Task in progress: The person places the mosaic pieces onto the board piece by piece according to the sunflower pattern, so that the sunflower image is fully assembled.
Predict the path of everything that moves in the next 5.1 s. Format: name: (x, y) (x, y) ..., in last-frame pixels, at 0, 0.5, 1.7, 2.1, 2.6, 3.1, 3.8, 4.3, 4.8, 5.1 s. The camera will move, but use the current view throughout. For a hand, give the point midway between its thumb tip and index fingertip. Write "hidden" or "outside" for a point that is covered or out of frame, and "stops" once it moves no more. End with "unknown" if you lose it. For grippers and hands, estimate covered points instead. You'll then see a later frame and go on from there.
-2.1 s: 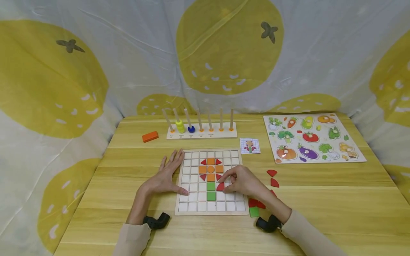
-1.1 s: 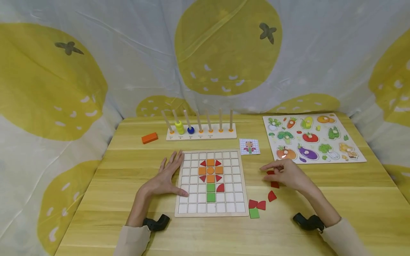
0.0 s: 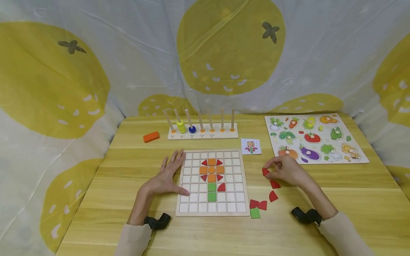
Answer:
red quarter-circle mosaic piece: (265, 171) (263, 171) (229, 187) stops
right hand: (261, 174) (257, 174) (226, 188) (224, 188) (240, 181) (265, 184) (265, 183) (264, 183) (268, 182) (269, 180)

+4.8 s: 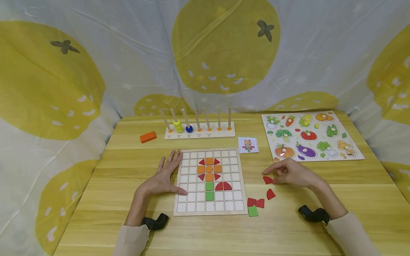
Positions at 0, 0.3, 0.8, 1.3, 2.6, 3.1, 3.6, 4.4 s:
red quarter-circle mosaic piece: (268, 180) (268, 180) (264, 182) (263, 182) (222, 195) (220, 196) stops
right hand: (265, 180) (266, 178) (260, 184) (258, 185) (217, 197) (215, 197) (213, 197) (248, 206)

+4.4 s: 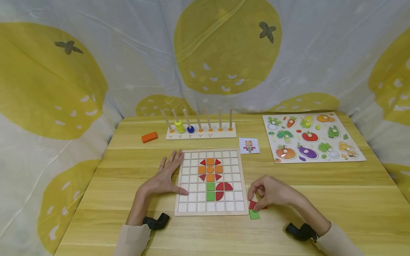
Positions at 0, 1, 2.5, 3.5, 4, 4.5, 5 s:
red quarter-circle mosaic piece: (252, 205) (256, 191) (262, 184) stops
green square mosaic piece: (254, 214) (254, 214) (250, 189) (212, 206) stops
right hand: (249, 206) (253, 198) (248, 191) (210, 208) (208, 208) (211, 203) (254, 184)

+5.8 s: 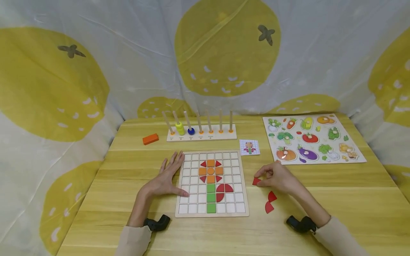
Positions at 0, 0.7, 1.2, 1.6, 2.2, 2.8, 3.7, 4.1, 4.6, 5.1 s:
red quarter-circle mosaic piece: (256, 181) (252, 183) (254, 183) (254, 184) (253, 184) (228, 184) (203, 188) stops
right hand: (252, 182) (248, 184) (248, 186) (253, 186) (248, 187) (223, 186) (199, 190) stops

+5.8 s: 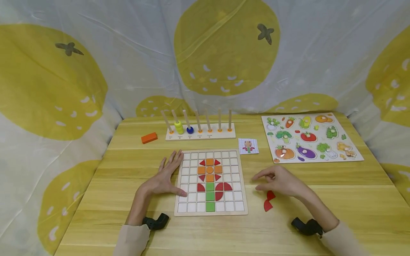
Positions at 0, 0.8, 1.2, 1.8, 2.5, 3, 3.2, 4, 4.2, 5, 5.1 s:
red quarter-circle mosaic piece: (270, 195) (266, 188) (263, 181) (213, 178) (193, 187) stops
red quarter-circle mosaic piece: (267, 205) (267, 205) (267, 205) (267, 205) (267, 205) (267, 205) (267, 205) (267, 205) (267, 205) (261, 194) (260, 194)
right hand: (250, 186) (264, 188) (260, 183) (210, 181) (190, 189) (189, 190) (189, 190) (230, 184) (250, 191) (260, 193) (260, 191)

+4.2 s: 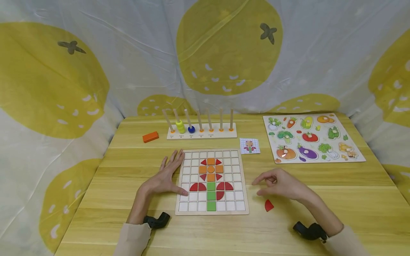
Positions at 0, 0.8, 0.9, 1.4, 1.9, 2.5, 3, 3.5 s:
red quarter-circle mosaic piece: (269, 206) (262, 194) (262, 194) (258, 192) (257, 189) (215, 194) (203, 196) (202, 195)
right hand: (251, 191) (261, 193) (261, 191) (258, 194) (256, 191) (214, 196) (200, 200) (198, 198)

